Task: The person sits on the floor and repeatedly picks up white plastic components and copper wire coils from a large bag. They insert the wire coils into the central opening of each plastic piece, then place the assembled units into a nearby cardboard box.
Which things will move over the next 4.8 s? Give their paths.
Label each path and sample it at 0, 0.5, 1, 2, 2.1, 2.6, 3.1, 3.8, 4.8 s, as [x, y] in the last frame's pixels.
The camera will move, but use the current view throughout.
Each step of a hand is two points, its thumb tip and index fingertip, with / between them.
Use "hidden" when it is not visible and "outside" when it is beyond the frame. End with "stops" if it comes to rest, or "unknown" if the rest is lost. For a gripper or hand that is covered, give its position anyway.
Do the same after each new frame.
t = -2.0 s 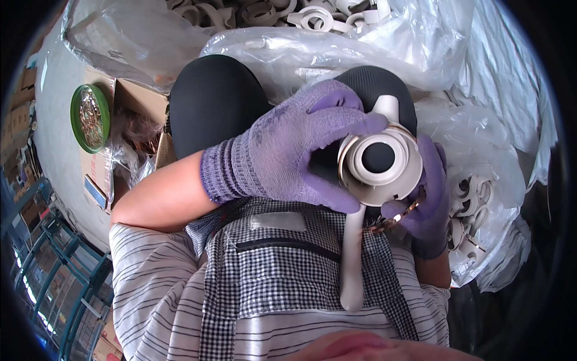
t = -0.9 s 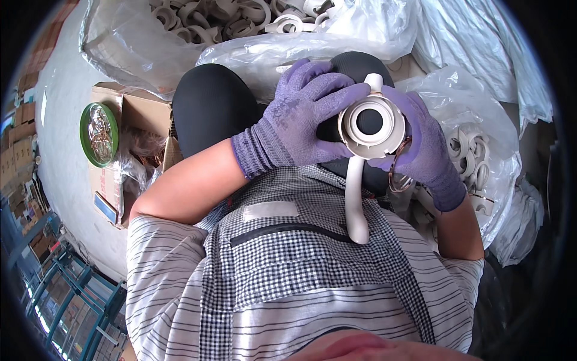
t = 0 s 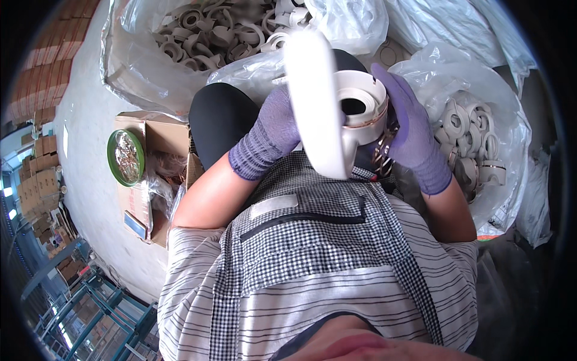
white plastic jug top with handle: [353, 110] [366, 123] [371, 130] hidden hidden hidden hidden hidden hidden
white plastic jug top with handle: hidden hidden hidden hidden hidden hidden outside [335, 83] [334, 104]
bunch of copper rings: [385, 152] [376, 172] [389, 166] [498, 170] [498, 154] [385, 140] [373, 137] [375, 103] [366, 108]
thin copper ring: [358, 108] [360, 110] [376, 118] hidden hidden hidden hidden hidden hidden
left hand: [341, 123]/[335, 80] [350, 159]/[352, 108] [354, 149]/[342, 114] [257, 72]/[250, 50] [224, 59]/[217, 47] [206, 64]/[210, 57] [196, 5]/outside [329, 161]/[327, 132] [326, 112]/[332, 111]
right hand: [362, 129]/[372, 64] [372, 120]/[388, 86] [381, 132]/[408, 111] [509, 167]/[518, 161] [512, 151]/[519, 143] [380, 110]/[375, 97] [367, 106]/[357, 92] [377, 79]/[369, 63] [372, 85]/[366, 62]

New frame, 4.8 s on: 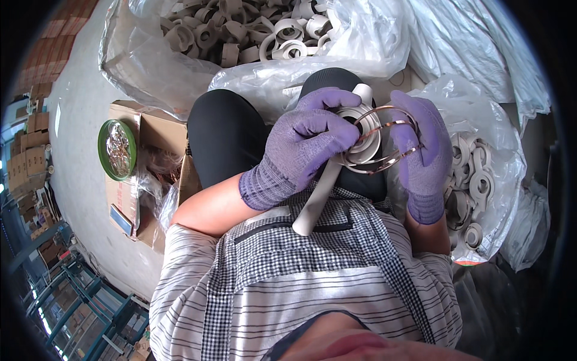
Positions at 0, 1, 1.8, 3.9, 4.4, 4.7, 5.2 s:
bunch of copper rings: [386, 140] [491, 193] [431, 178] [405, 193] [434, 210] [409, 190] [398, 176]
thin copper ring: [380, 138] [380, 137] [390, 144] [385, 181] [364, 134] [361, 142] [355, 133]
left hand: [349, 141]/[354, 140] [345, 129]/[354, 132] [353, 136]/[362, 138] [349, 206]/[372, 128] [338, 123]/[341, 130] [333, 139]/[325, 142] [329, 143]/[331, 97]
right hand: [396, 118]/[394, 94] [514, 174]/[517, 185] [422, 129]/[432, 102] [411, 159]/[401, 142] [424, 148]/[416, 124] [381, 146]/[385, 121] [381, 131]/[379, 102]

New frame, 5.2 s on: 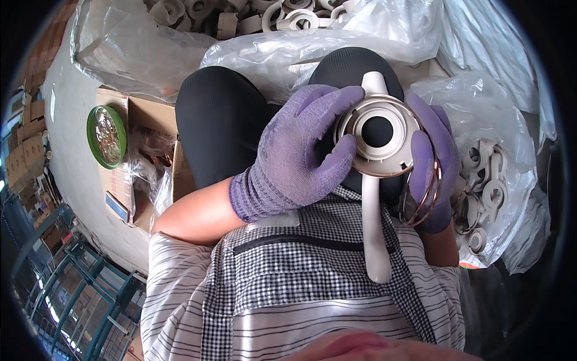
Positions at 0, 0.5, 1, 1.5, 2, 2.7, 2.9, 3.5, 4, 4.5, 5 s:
white plastic jug top with handle: [378, 135] [377, 115] [381, 115] [383, 125] [388, 118] [397, 144] [394, 137] outside [429, 259] [436, 292] [491, 236]
bunch of copper rings: [421, 191] [416, 194] [422, 199] [420, 199] [413, 177] [410, 176] [404, 176] [399, 221] [394, 192] [403, 219] [430, 225]
thin copper ring: [379, 134] [388, 134] [395, 135] [390, 137] [386, 128] [381, 135] [376, 129] [385, 171] [413, 141] [425, 178] [469, 171]
left hand: [347, 144]/[355, 88] [350, 144]/[360, 92] [352, 142]/[374, 85] [370, 180]/[377, 87] [364, 170]/[373, 85] [363, 166]/[377, 89] [362, 160]/[375, 88] [344, 205]/[370, 109] [373, 205]/[375, 164] [389, 223]/[413, 211] [391, 202]/[416, 178]
right hand: [408, 134]/[410, 99] [399, 145]/[424, 90] [404, 158]/[429, 97] [399, 166]/[428, 106] [381, 171]/[410, 96] [376, 167]/[390, 100] [371, 162]/[385, 94] [390, 168]/[440, 125] [410, 149]/[408, 125] [388, 172]/[392, 141] [454, 180]/[439, 161]

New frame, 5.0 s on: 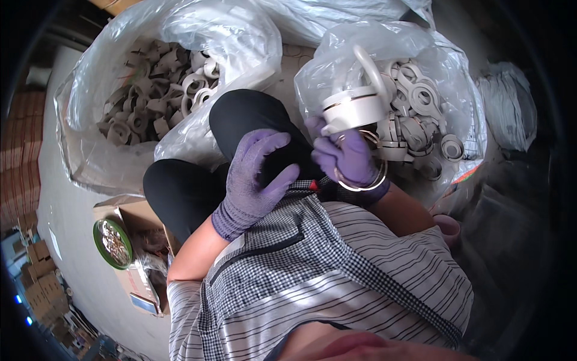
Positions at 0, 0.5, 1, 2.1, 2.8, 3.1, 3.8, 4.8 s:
white plastic jug top with handle: [353, 110] [459, 103] [447, 93] stops
white plastic jug top with handle: hidden hidden [196, 83] [252, 129] stops
bunch of copper rings: [361, 164] [458, 140] [362, 143] [276, 123] [262, 121] hidden hidden hidden
thin copper ring: [352, 100] [462, 103] hidden hidden hidden hidden hidden hidden
thin copper ring: hidden hidden hidden hidden [257, 121] [263, 121] [248, 110] hidden
thin copper ring: hidden hidden hidden hidden hidden [357, 95] [311, 143] [293, 134]
left hand: [292, 167]/[285, 138] [266, 164]/[259, 137] [199, 88]/[184, 80] [244, 137]/[237, 116] [240, 136]/[246, 136] [238, 136]/[245, 136] [215, 132]/[228, 122] [159, 174]/[140, 157]
right hand: [347, 117]/[323, 116] [459, 111]/[437, 95] [336, 105]/[318, 103] [248, 82]/[241, 68] [263, 93]/[252, 81] [360, 49]/[337, 38] [287, 124]/[279, 115] [258, 107]/[256, 103]

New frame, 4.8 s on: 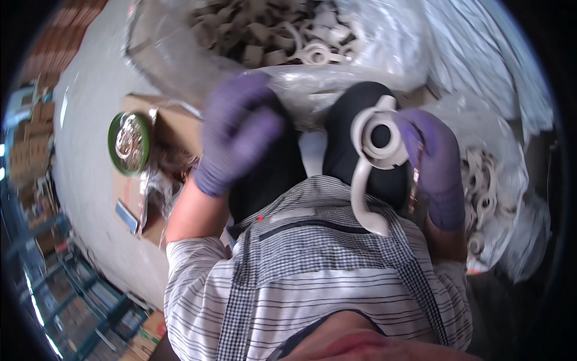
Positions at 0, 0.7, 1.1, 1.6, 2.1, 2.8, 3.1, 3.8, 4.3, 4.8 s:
white plastic jug top with handle: [380, 137] [385, 131] [385, 142] [388, 141] [390, 141] [390, 141] [389, 139] [382, 149] stops
thin copper ring: [416, 171] [399, 157] [393, 143] [397, 144] [398, 143] [398, 143] [398, 142] [383, 146] stops
left hand: [259, 112]/[248, 78] [390, 166]/[390, 157] [371, 130]/[381, 122] [374, 129]/[385, 123] [373, 125]/[386, 121] [373, 127]/[386, 119] [373, 128]/[384, 107] [365, 133]/[370, 113] [363, 133]/[373, 112] [362, 132]/[375, 112]
right hand: [404, 126]/[402, 119] [404, 121]/[403, 114] [419, 140]/[409, 127] [429, 141]/[413, 135] [434, 137]/[415, 134] [421, 150]/[420, 137] [422, 149]/[423, 139] [401, 151]/[408, 125] [397, 155]/[408, 124] [399, 164]/[408, 128]

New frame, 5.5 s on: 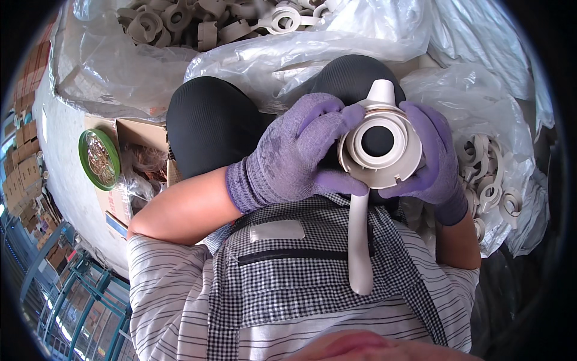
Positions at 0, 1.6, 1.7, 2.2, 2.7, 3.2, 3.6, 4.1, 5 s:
white plastic jug top with handle: [380, 147] [394, 174] [396, 181] [428, 203] [404, 212] [404, 227] [424, 237] [365, 219] [494, 192]
thin copper ring: [380, 143] [403, 175] [406, 180] [433, 191] [411, 198] [415, 215] [436, 231] [375, 204] [493, 192]
left hand: [354, 193]/[363, 106] [382, 194]/[378, 126] [380, 196]/[377, 135] [380, 236]/[391, 234] [357, 202]/[343, 172] [378, 228]/[361, 169] [371, 239]/[410, 261] [351, 215]/[255, 193] [323, 167]/[320, 110]
right hand: [377, 188]/[400, 109] [386, 189]/[452, 138] [386, 186]/[456, 152] [426, 172]/[447, 130] [399, 212]/[486, 223] [400, 210]/[471, 244] [431, 210]/[469, 251] [392, 276]/[493, 327] [486, 201]/[498, 197]

